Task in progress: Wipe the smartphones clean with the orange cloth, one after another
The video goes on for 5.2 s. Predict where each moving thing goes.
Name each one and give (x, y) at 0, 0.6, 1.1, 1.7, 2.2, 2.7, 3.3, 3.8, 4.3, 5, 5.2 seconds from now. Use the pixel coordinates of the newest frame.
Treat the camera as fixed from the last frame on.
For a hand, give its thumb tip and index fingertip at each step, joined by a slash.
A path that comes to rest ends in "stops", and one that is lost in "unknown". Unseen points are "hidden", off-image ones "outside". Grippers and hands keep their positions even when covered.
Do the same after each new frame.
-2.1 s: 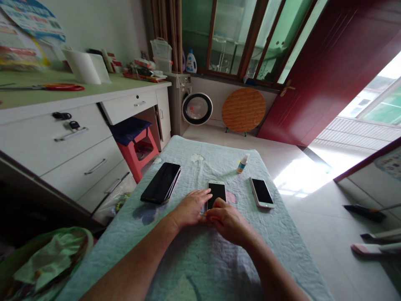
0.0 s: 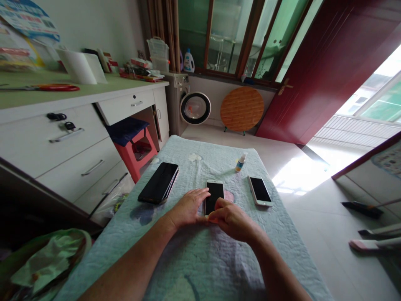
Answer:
orange cloth: (210, 219) (217, 220) (230, 216) (227, 218) (221, 214) (224, 208) (222, 189) (220, 204) (219, 193) (215, 202) (212, 208)
right hand: (218, 220)/(209, 227) (224, 219)/(214, 223) (238, 215)/(227, 219) (234, 220)/(222, 223) (226, 214)/(217, 217) (227, 209)/(220, 211) (223, 189)/(218, 189) (223, 206)/(217, 211) (220, 193)/(216, 194) (218, 208)/(210, 211) (219, 215)/(212, 220)

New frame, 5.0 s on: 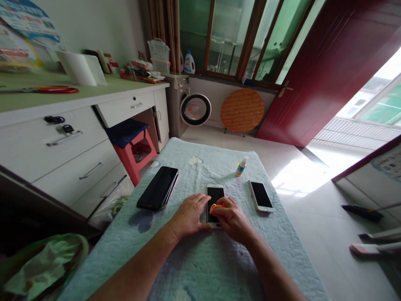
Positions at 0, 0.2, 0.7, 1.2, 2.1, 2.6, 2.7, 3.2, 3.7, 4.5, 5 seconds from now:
orange cloth: (215, 208) (213, 215) (222, 192) (211, 206) (223, 192) (224, 191) (224, 191) (224, 196) (224, 190) (220, 187) (221, 189)
right hand: (219, 215)/(210, 218) (220, 222)/(212, 227) (220, 198)/(218, 188) (219, 216)/(204, 212) (221, 197)/(220, 188) (223, 195)/(221, 187) (223, 195)/(222, 186) (227, 200)/(220, 195) (227, 192)/(220, 191) (223, 191)/(217, 189) (223, 191)/(218, 191)

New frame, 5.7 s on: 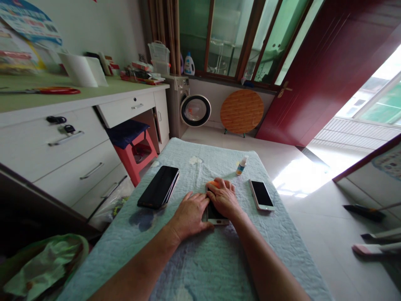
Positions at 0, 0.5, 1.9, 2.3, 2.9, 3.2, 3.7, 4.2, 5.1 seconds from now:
orange cloth: (212, 183) (220, 185) (212, 185) (212, 198) (212, 189) (212, 185) (212, 208) (219, 196) (213, 213)
right hand: (208, 192)/(205, 187) (218, 188)/(217, 188) (216, 193)/(208, 190) (214, 198)/(208, 203) (214, 195)/(207, 193) (213, 194)/(207, 190) (216, 208)/(208, 214) (222, 197)/(215, 198) (218, 213)/(212, 221)

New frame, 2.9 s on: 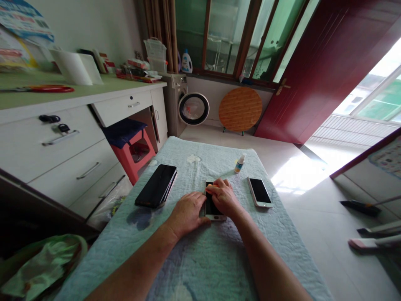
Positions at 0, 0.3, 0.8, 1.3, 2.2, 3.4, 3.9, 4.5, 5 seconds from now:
orange cloth: (210, 187) (210, 183) (210, 206) (217, 194) (211, 211) (226, 201) (227, 206) stops
left hand: (214, 221)/(209, 204) (214, 221)/(210, 204) (213, 221)/(209, 194) (215, 223)/(210, 203) (216, 221)/(210, 202) (213, 223)/(210, 201) (210, 221)/(210, 200) (212, 220)/(210, 203) (218, 220)/(212, 204)
right hand: (213, 193)/(205, 191) (211, 192)/(205, 188) (214, 206)/(206, 212) (220, 194)/(213, 196) (216, 211)/(210, 219) (226, 202)/(224, 202) (226, 201)/(224, 201) (225, 197)/(225, 198) (226, 194)/(225, 196)

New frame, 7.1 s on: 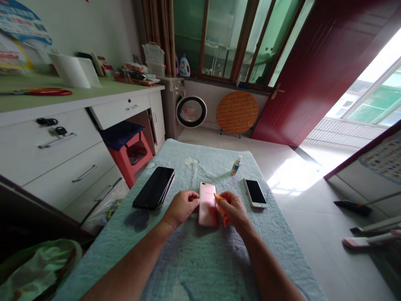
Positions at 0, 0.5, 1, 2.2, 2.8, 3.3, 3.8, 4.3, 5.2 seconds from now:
orange cloth: (222, 208) (222, 208) (223, 209) (218, 202) (212, 196) (207, 213) (210, 197) (213, 194) (215, 192)
left hand: (201, 200)/(202, 200) (201, 202)/(202, 199) (202, 208)/(203, 198) (208, 218)/(205, 195) (206, 232)/(206, 200) (205, 232)/(207, 202) stops
right hand: (217, 198)/(218, 202) (219, 199)/(218, 202) (221, 200)/(219, 204) (217, 204)/(215, 200) (216, 198)/(211, 199) (209, 214)/(203, 216) (211, 197)/(210, 201) (214, 196)/(211, 198) (217, 194)/(214, 197)

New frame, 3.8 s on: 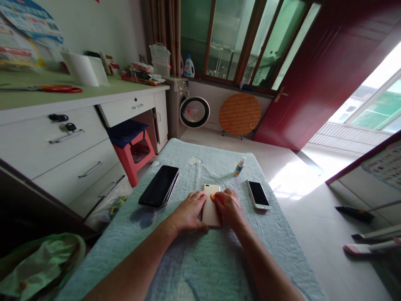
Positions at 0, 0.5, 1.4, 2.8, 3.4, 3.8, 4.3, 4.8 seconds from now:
orange cloth: (214, 196) (217, 194) (219, 192) (211, 203) (213, 198) (210, 205) (211, 207) (216, 186)
right hand: (215, 196)/(213, 201) (218, 196)/(215, 198) (221, 194)/(218, 197) (212, 208)/(206, 206) (215, 204)/(209, 203) (209, 213)/(202, 212) (211, 213)/(204, 212) (216, 190)/(210, 189)

